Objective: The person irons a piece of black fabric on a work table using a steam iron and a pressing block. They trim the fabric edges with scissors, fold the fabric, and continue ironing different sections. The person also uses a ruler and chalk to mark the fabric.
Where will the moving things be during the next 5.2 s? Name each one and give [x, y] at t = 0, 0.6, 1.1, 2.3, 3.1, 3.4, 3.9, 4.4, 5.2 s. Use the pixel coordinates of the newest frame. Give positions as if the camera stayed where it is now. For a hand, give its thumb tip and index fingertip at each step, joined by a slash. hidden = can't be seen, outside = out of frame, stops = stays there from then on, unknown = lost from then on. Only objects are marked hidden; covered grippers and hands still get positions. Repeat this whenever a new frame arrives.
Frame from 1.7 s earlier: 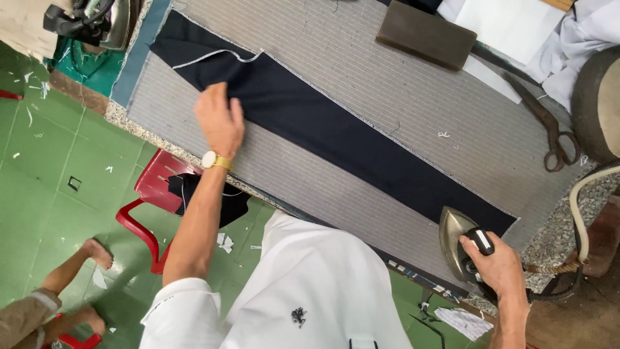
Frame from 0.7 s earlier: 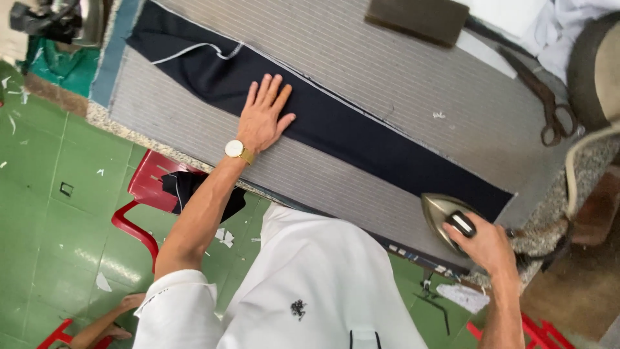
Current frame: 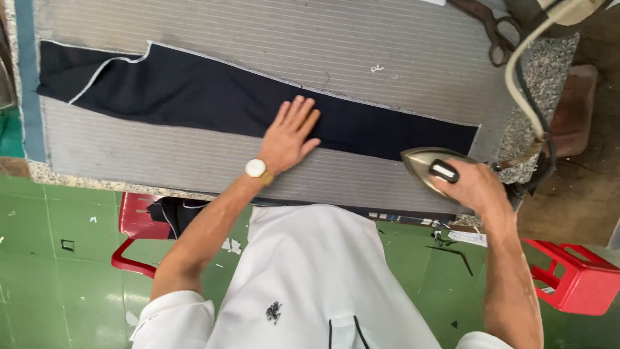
steam iron with black handle and hose: [441, 172] [453, 174] [406, 159] [300, 146] [308, 145] [352, 153] [364, 156] [340, 154] [388, 159]
black trouser panel with white edging: [252, 102] [252, 102] [252, 102] [242, 104] [220, 104] [224, 104] [230, 108] [220, 107] [221, 111]
left hand: [320, 139]/[317, 110] [362, 140]/[364, 110] [344, 132]/[339, 103] [115, 98]/[95, 120] [159, 93]/[137, 72] [157, 71]/[139, 51] [152, 81]/[152, 78] [137, 87]/[109, 66] [188, 136]/[160, 111]
right hand: [432, 180]/[439, 172] [439, 188]/[448, 178] [385, 174]/[392, 161] [272, 159]/[285, 141] [275, 154]/[299, 146] [330, 156]/[353, 156] [346, 157]/[369, 158] [315, 165]/[341, 158] [373, 163]/[389, 158]

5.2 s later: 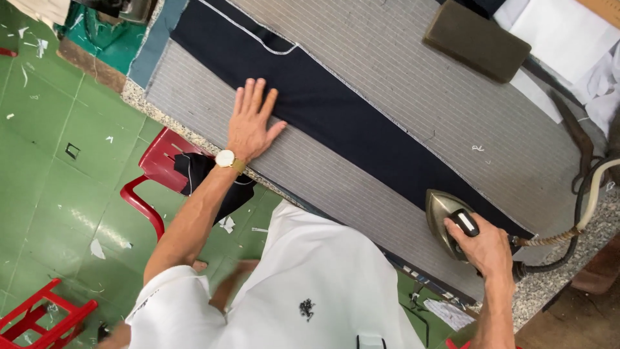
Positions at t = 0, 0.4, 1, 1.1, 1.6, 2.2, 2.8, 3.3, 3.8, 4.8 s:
steam iron with black handle and hose: [459, 228] [430, 208] [423, 192] [440, 200] [415, 177] [312, 85] [441, 219] [434, 230] [329, 160] [306, 125]
left hand: [290, 124]/[279, 91] [312, 143]/[307, 107] [353, 151]/[355, 113] [357, 143]/[358, 106] [320, 135]/[313, 105] [269, 143]/[261, 122] [266, 139]/[261, 111] [262, 126]/[258, 98] [261, 127]/[257, 99] [305, 45]/[304, 33]
right hand: [446, 225]/[459, 227] [413, 207]/[428, 202] [403, 191]/[419, 184] [425, 196]/[440, 191] [397, 169]/[414, 163] [282, 63]/[304, 66] [431, 212]/[446, 223] [416, 235]/[431, 228] [301, 164]/[323, 153] [263, 124]/[285, 117]

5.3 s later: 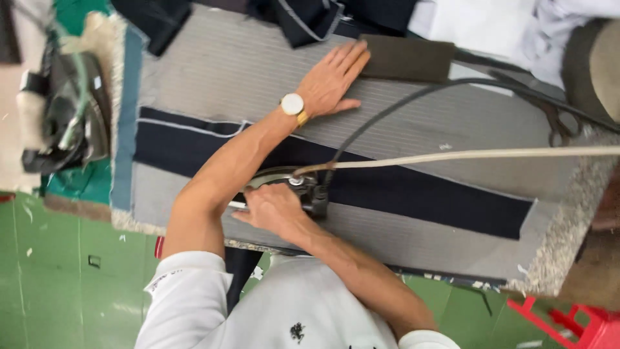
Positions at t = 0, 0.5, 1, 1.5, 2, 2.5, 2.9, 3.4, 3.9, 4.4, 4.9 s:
steam iron with black handle and hose: [283, 191] [283, 188] [350, 207] [420, 230] [428, 224] [516, 252] [516, 250] [556, 253] [582, 240] [566, 224] [485, 207]
dark brown rectangular pressing block: [405, 59] [377, 85] [273, 170] [304, 193] [304, 190] [370, 206] [387, 209] [404, 215] [483, 242] [496, 247] [430, 268]
left hand: [360, 105]/[367, 53] [359, 113]/[352, 74] [252, 193]/[260, 151] [286, 211]/[300, 173] [290, 211]/[298, 173] [357, 225]/[369, 189] [373, 227]/[387, 193] [390, 235]/[405, 200] [462, 256]/[490, 231] [470, 258]/[502, 242] [422, 291]/[424, 257]
right hand: [235, 213]/[253, 198] [230, 210]/[243, 196] [310, 226]/[316, 219] [385, 243]/[393, 233] [389, 238]/[397, 230] [480, 267]/[483, 253] [484, 266]/[485, 248] [527, 258]/[529, 248] [555, 242]/[561, 231] [545, 236]/[549, 217] [453, 226]/[455, 206]

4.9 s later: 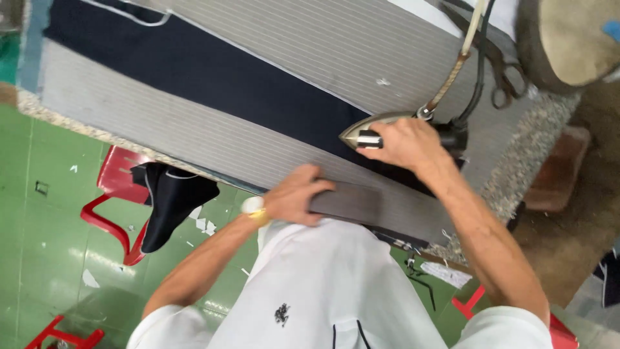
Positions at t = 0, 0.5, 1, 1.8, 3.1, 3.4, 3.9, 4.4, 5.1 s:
steam iron with black handle and hose: [397, 136] [226, 57] [280, 115] [477, 185] [437, 201] [469, 217] [549, 227] [569, 179] [563, 182]
dark brown rectangular pressing block: [339, 202] [126, 181] [158, 100] [253, 131] [313, 147] [378, 175] [428, 191] [429, 190] [406, 103]
black trouser panel with white edging: [247, 85] [247, 85] [247, 85] [247, 85] [247, 85] [247, 85] [247, 85] [247, 85] [267, 96]
left hand: [323, 220]/[334, 188] [126, 210]/[135, 171] [161, 132]/[143, 95] [243, 152]/[241, 124] [300, 163]/[310, 139] [364, 188]/[380, 168] [404, 200]/[433, 183] [405, 201]/[434, 182] [376, 178]/[377, 173]
right hand: [362, 151]/[371, 135] [155, 56]/[188, 51] [226, 99]/[248, 101] [479, 153]/[484, 172] [416, 208]/[426, 204] [457, 221]/[465, 223] [562, 212]/[565, 223] [599, 152]/[616, 163] [412, 165]/[422, 150]

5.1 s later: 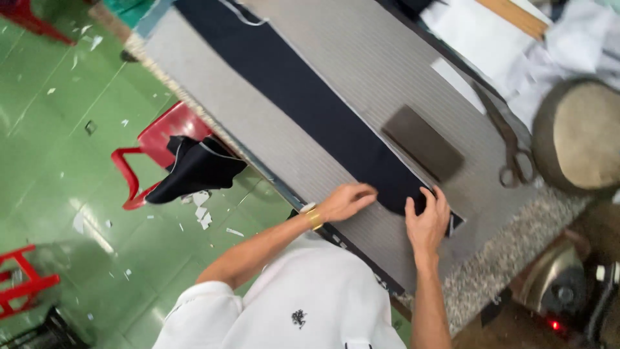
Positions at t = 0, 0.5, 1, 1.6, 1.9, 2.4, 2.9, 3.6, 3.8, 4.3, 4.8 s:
dark brown rectangular pressing block: [422, 143] [422, 143] [441, 133] stops
black trouser panel with white edging: [310, 109] [279, 125] [284, 146] [229, 124] [319, 126] [402, 9] [355, 13] stops
black trouser panel with white edging: hidden hidden hidden hidden hidden hidden hidden hidden hidden [197, 167] [175, 162]
black fabric piece with white edging: [199, 170] [199, 170] [199, 170] [199, 170] [199, 170] [199, 170] [199, 170] [199, 170] [196, 171] [168, 191] [172, 190]
left hand: [375, 195]/[377, 194] [313, 173]/[302, 157] [268, 198]/[252, 195] [98, 69]/[89, 77] [181, 31]/[190, 41] outside [207, 218]/[211, 217] [162, 203]/[152, 208] [161, 210]/[162, 212] [102, 233]/[104, 234] [126, 198]/[122, 196]
right hand: [410, 200]/[423, 190] [325, 230]/[323, 214] [410, 127]/[431, 106] [341, 91]/[339, 80] [426, 168]/[429, 146] [393, 41]/outside [263, 110]/[259, 103] [181, 176]/[176, 169] [194, 168]/[198, 150] [209, 176]/[218, 165] [179, 176]/[184, 175]

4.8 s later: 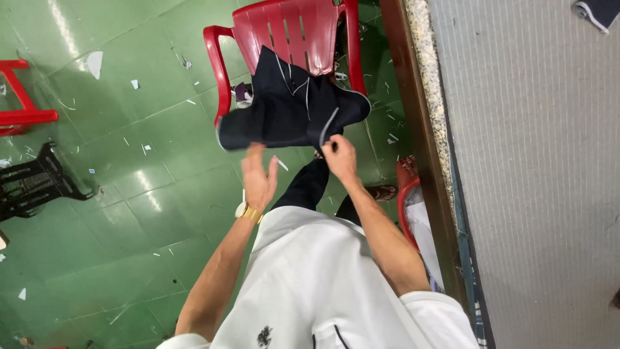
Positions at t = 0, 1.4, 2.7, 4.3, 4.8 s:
black trouser panel with white edging: [325, 118] [457, 213] [574, 242] outside [573, 195]
left hand: [275, 158]/[265, 148] [466, 215]/[477, 195] [561, 224]/[586, 211] outside [479, 78]/[539, 72]
right hand: [327, 143]/[329, 141] [474, 241]/[501, 240] [580, 327]/[595, 329] outside [560, 318]/[569, 320]

